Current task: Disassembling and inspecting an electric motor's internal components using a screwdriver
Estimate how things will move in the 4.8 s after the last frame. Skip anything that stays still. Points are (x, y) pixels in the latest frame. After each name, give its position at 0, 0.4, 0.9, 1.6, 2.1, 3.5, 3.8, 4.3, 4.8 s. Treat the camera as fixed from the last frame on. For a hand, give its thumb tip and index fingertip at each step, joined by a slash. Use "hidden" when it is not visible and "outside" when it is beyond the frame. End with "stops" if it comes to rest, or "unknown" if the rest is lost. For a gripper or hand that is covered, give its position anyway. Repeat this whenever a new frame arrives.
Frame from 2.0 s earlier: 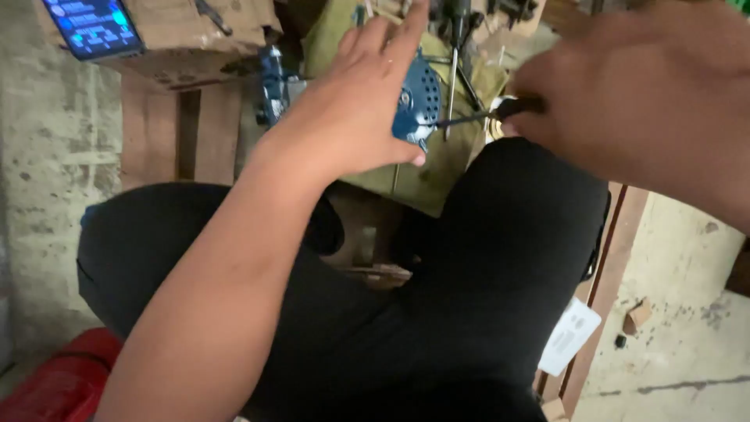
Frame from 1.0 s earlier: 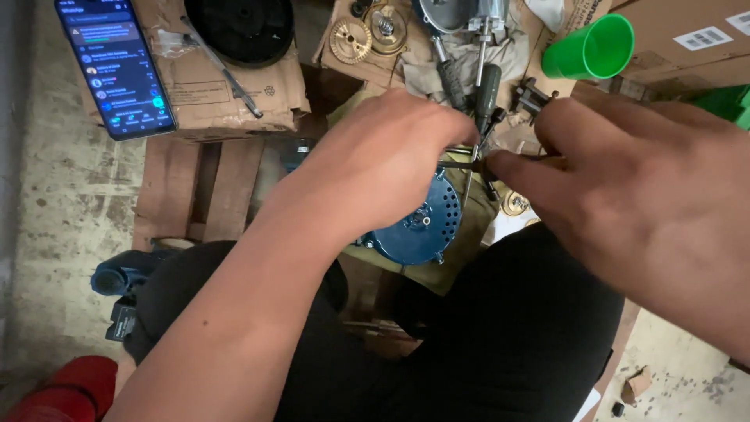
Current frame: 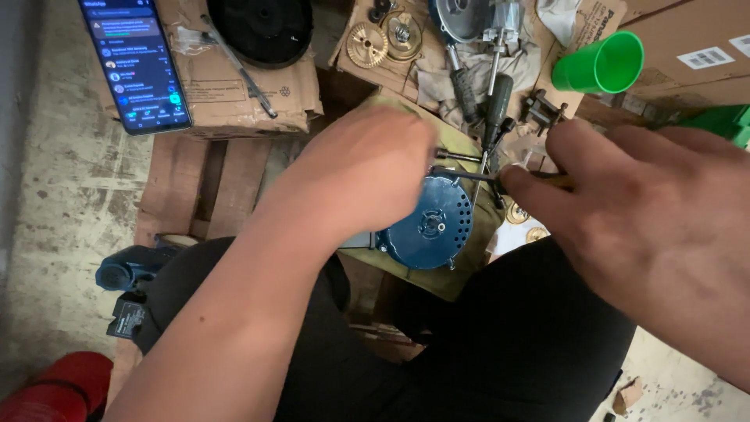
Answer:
yellow and black handled screwdriver: (499, 179) (488, 168) (475, 164) (484, 160) (462, 285) (447, 287) (454, 282) (451, 278) (427, 285)
left hand: (366, 175)/(383, 187) (368, 199)/(410, 140) (376, 205)/(400, 187) (384, 229)/(388, 176) (345, 229)/(338, 220) (357, 219)/(351, 213) (360, 216)/(354, 218) (358, 228)/(352, 210) (359, 236)/(355, 198)
right hand: (563, 205)/(518, 166) (547, 176)/(512, 161) (555, 174)/(507, 158) (493, 168)/(502, 144) (502, 320)/(487, 284) (460, 278)/(473, 283) (472, 277)/(472, 276) (465, 272)/(469, 270) (464, 312)/(451, 271)

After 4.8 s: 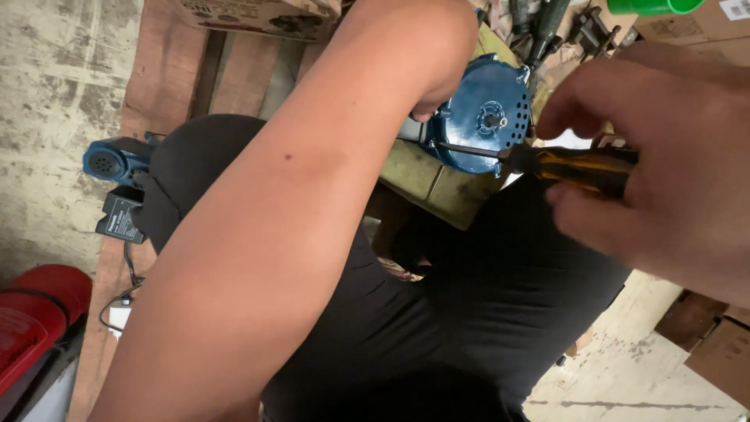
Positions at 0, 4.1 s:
yellow and black handled screwdriver: (521, 158) (527, 138)
left hand: (414, 126)/(411, 85) (455, 130)/(456, 89)
right hand: (563, 185)/(556, 139) (543, 144)/(623, 181)

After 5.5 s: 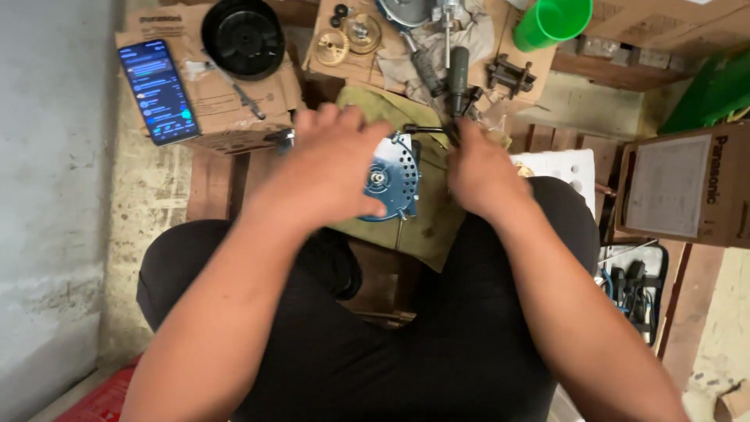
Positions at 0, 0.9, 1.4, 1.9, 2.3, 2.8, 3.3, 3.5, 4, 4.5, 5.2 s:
yellow and black handled screwdriver: (454, 131) (421, 143) stops
black plastic fan wheel: hidden (564, 266) (564, 266) (564, 266) (561, 268) (625, 269) (465, 209) (413, 175) (435, 196) (238, 78) (284, 169)
small metal screw: hidden hidden hidden hidden hidden hidden (449, 222) (447, 209) (444, 181) (441, 157) (428, 184)
left hand: (375, 220)/(388, 130) (279, 161)/(283, 131) unknown
right hand: (453, 153)/(456, 127) (661, 240)/(661, 226) (548, 282)/(556, 283) (553, 279)/(552, 284) (558, 287)/(551, 283) (614, 289)/(610, 294) (456, 225)/(463, 218) (424, 189)/(402, 179) (425, 158)/(388, 148) (444, 168)/(446, 154) (441, 182)/(433, 184)

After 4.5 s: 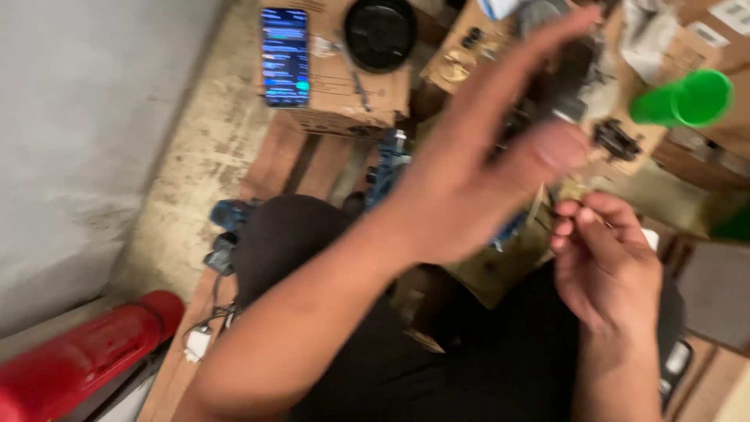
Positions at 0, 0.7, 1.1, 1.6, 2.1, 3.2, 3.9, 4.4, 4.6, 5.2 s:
black plastic fan wheel: (562, 88) (569, 187) (614, 232) (573, 210) (529, 215) (505, 208) (506, 207) (500, 208) (505, 210) (489, 204)
small metal screw: (580, 204) (573, 227) (595, 239) hidden hidden hidden hidden hidden hidden hidden
left hand: (571, 135)/(585, 19) (510, 128)/(609, 163) (588, 185)/(656, 156) (634, 214)/(550, 147) (508, 183)/(504, 145) (485, 201)/(482, 163) (482, 200)/(473, 168) (487, 198)/(476, 154) (489, 196)/(487, 152) (475, 190)/(475, 159)
right hand: (579, 215)/(588, 202) (593, 230)/(575, 229) (607, 246)/(610, 231) (577, 233)/(567, 215) (558, 199)/(558, 222) (526, 197)/(540, 220) (533, 196)/(539, 185) (526, 196)/(534, 160) (523, 198)/(541, 161) (484, 197)/(503, 209)

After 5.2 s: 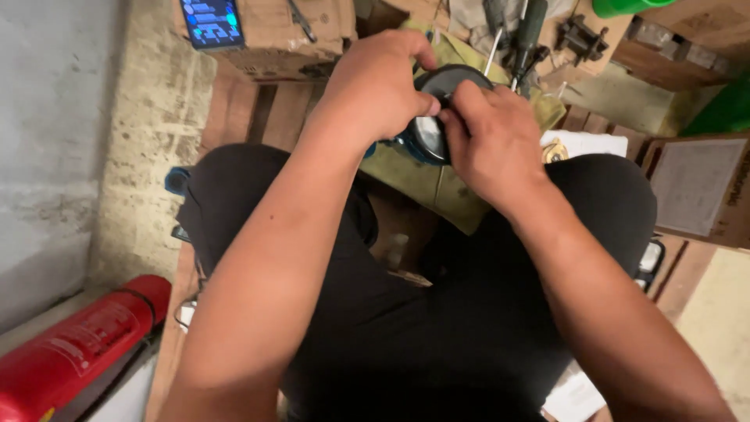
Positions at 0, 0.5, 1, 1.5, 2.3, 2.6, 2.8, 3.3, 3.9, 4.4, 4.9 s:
small metal screw: hidden (500, 82) (505, 89) (517, 91) (477, 107) (462, 114) (472, 107) (453, 117) (455, 115) (456, 116) (456, 121)
left hand: (435, 104)/(431, 69) (436, 102)/(442, 60) (431, 172)/(463, 58) (434, 175)/(457, 56) (425, 170)/(473, 61) (442, 181)/(461, 61) (424, 161)/(476, 61) (423, 170)/(441, 65) (412, 149)/(458, 79) (442, 133)/(444, 94) (452, 131)/(447, 108)
right hand: (445, 111)/(466, 119) (523, 99)/(508, 85) (521, 83)/(518, 70) (538, 88)/(519, 88) (480, 112)/(475, 101) (472, 121)/(461, 107) (479, 113)/(474, 101) (458, 120)/(453, 112) (464, 121)/(457, 106) (466, 122)/(460, 109) (466, 125)/(460, 120)

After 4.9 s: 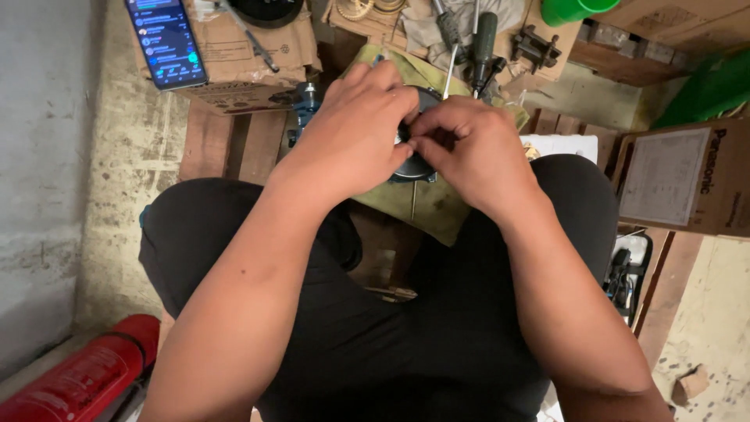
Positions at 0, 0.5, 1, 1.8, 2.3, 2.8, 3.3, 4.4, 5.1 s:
small metal screw: (411, 138) (415, 130) (414, 121) (420, 136) stops
black handled screwdriver: hidden hidden hidden (435, 192) (435, 192) (435, 192) (436, 166) (650, 131) (657, 126)
left hand: (410, 148)/(402, 126) (409, 145)/(413, 107) (409, 135)/(418, 105) (412, 138)/(419, 142) (411, 135)/(424, 134) (405, 140)/(415, 132) (405, 138)/(411, 137) (411, 137)/(419, 132) (410, 141)/(410, 133)
right hand: (422, 141)/(414, 137) (423, 128)/(414, 127) (418, 127)/(431, 118) (545, 51)/(546, 75) (489, 91)/(477, 86) (433, 105)/(421, 108) (433, 139)/(437, 101) (568, 104)/(607, 68) (542, 120)/(582, 79)

